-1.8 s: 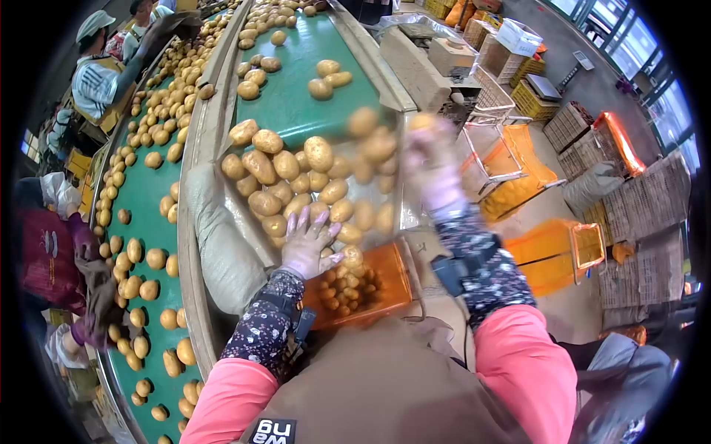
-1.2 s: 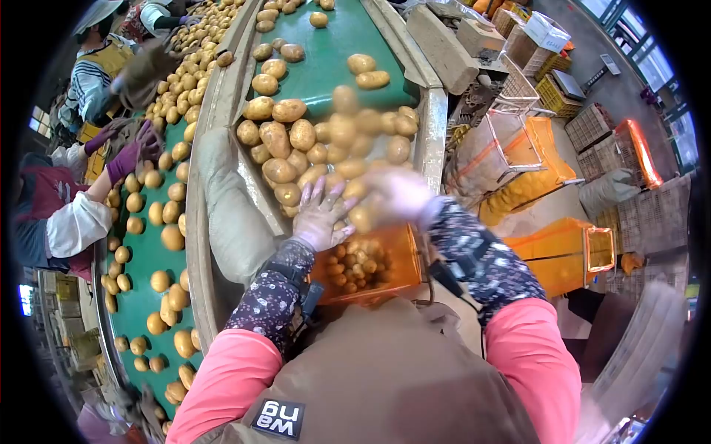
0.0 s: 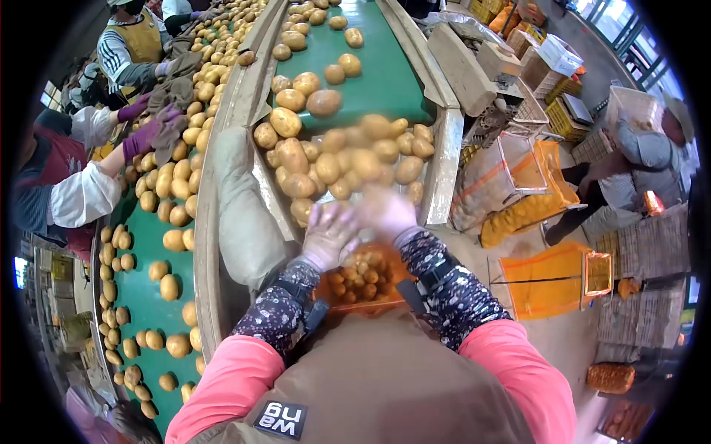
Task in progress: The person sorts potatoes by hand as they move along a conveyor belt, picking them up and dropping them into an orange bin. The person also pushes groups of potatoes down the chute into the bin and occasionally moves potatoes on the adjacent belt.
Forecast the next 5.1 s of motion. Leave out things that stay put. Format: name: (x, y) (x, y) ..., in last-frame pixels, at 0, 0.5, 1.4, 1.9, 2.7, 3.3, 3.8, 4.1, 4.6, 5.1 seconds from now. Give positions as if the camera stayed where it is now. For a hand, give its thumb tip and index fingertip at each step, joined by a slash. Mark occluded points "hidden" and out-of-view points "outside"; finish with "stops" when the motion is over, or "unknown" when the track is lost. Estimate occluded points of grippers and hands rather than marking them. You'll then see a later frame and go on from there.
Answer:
left hand: (354, 242)/(356, 219) (348, 229)/(347, 207) (350, 226)/(339, 195) (359, 244)/(366, 224) (363, 233)/(371, 213) (362, 232)/(365, 209) (361, 252)/(369, 228) (355, 226)/(354, 201) (358, 236)/(358, 210) (356, 231)/(361, 204)
right hand: (364, 206)/(366, 189) (358, 181)/(361, 151) (357, 183)/(352, 158) (363, 189)/(358, 161) (611, 79)/(633, 64) (374, 203)/(373, 169) (380, 236)/(392, 213) (390, 228)/(396, 224) (379, 204)/(375, 185) (389, 171)/(379, 161)

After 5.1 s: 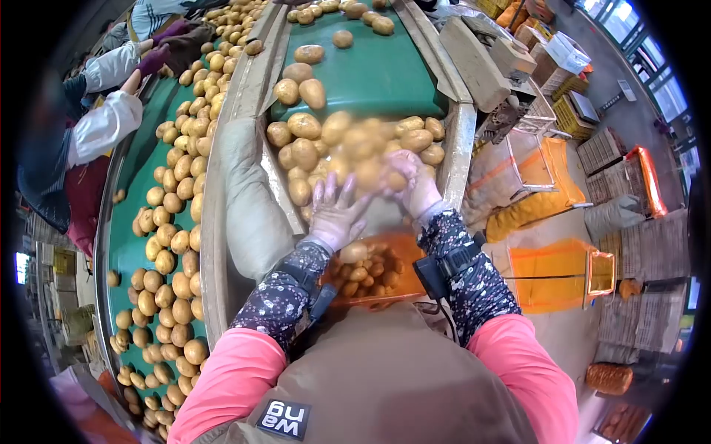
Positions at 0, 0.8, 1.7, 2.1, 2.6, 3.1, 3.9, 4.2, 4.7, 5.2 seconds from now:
small brown potato: (396, 180) hidden (518, 200) (670, 125) hidden hidden hidden hidden hidden hidden
left hand: (364, 222)/(370, 194) (370, 233)/(387, 214) (366, 234)/(382, 215) (367, 234)/(381, 216) (366, 244)/(380, 222) (361, 230)/(360, 203) (360, 241)/(358, 215) (358, 243)/(354, 220) (358, 244)/(353, 216) (361, 241)/(357, 210)
right hand: (400, 160)/(389, 150) (371, 181)/(366, 159) (528, 183)/(525, 187) (642, 100)/(653, 95) (391, 185)/(383, 157) (382, 186)/(384, 155) (359, 194)/(357, 190) (355, 195)/(357, 191) (351, 201)/(352, 196) (362, 209)/(364, 194)

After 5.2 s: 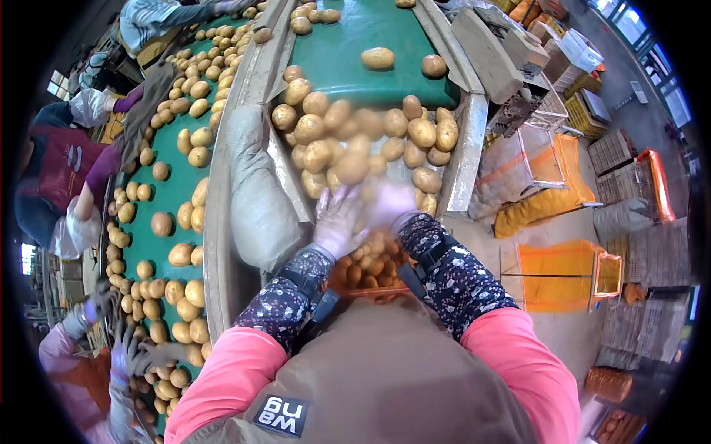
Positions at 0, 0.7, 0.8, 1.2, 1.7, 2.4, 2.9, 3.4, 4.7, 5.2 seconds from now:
tan oval potato: hidden (395, 179) (398, 180) (438, 168) (573, 139) hidden hidden hidden hidden hidden
round yellow potato: hidden hidden hidden hidden hidden hidden (392, 158) (218, 171) hidden hidden
left hand: (365, 231)/(362, 199) (370, 225)/(376, 194) (375, 223)/(384, 192) (382, 222)/(400, 197) (379, 221)/(397, 194) (374, 214)/(373, 185) (375, 216)/(373, 189) (372, 213)/(368, 187) (362, 194)/(353, 164) (358, 186)/(344, 157)
right hand: (367, 199)/(370, 184) (384, 191)/(391, 164) (390, 189)/(396, 166) (432, 167)/(435, 147) (570, 129)/(576, 103) (383, 173)/(384, 160) (403, 145)/(384, 144) (310, 193)/(302, 149) (376, 191)/(383, 162) (373, 174)/(374, 143)

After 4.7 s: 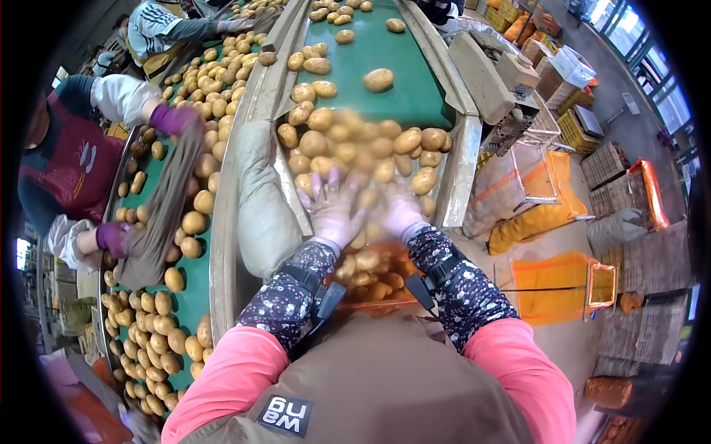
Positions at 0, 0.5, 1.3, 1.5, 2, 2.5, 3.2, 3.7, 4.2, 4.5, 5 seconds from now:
round golden potato: hidden hidden hidden hidden (376, 169) (399, 179) (491, 211) (591, 184) hidden hidden hidden
left hand: (362, 210)/(354, 181) (359, 203)/(346, 174) (378, 249)/(375, 223) (389, 239)/(389, 210) (376, 230)/(376, 204) (374, 223)/(374, 193) (377, 242)/(386, 211) (380, 235)/(388, 205) (367, 225)/(366, 208) (359, 213)/(347, 181) (366, 215)/(358, 187)
right hand: (375, 208)/(383, 180) (373, 191)/(375, 162) (360, 196)/(352, 177) (375, 178)/(379, 171) (379, 175)/(371, 159) (394, 174)/(394, 163) (506, 198)/(493, 195) (595, 188)/(584, 181) (373, 205)/(376, 176) (382, 225)/(381, 199) (371, 208)/(369, 180)

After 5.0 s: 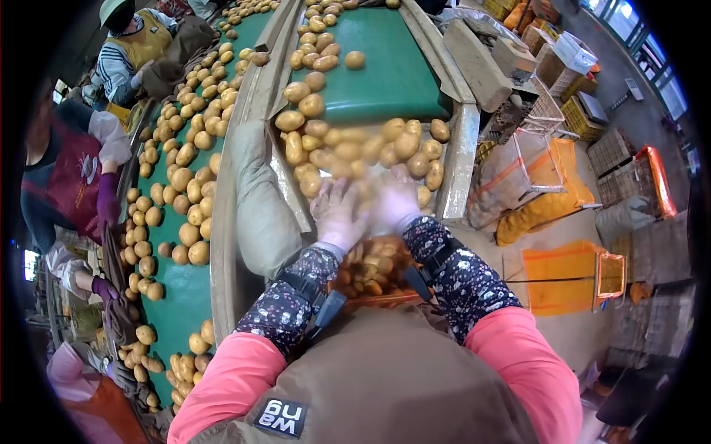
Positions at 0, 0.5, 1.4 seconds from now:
left hand: (366, 214)/(356, 186) (371, 240)/(373, 211) (376, 242)/(387, 199)
right hand: (371, 206)/(368, 178) (388, 136)/(386, 123) (398, 138)/(405, 122)

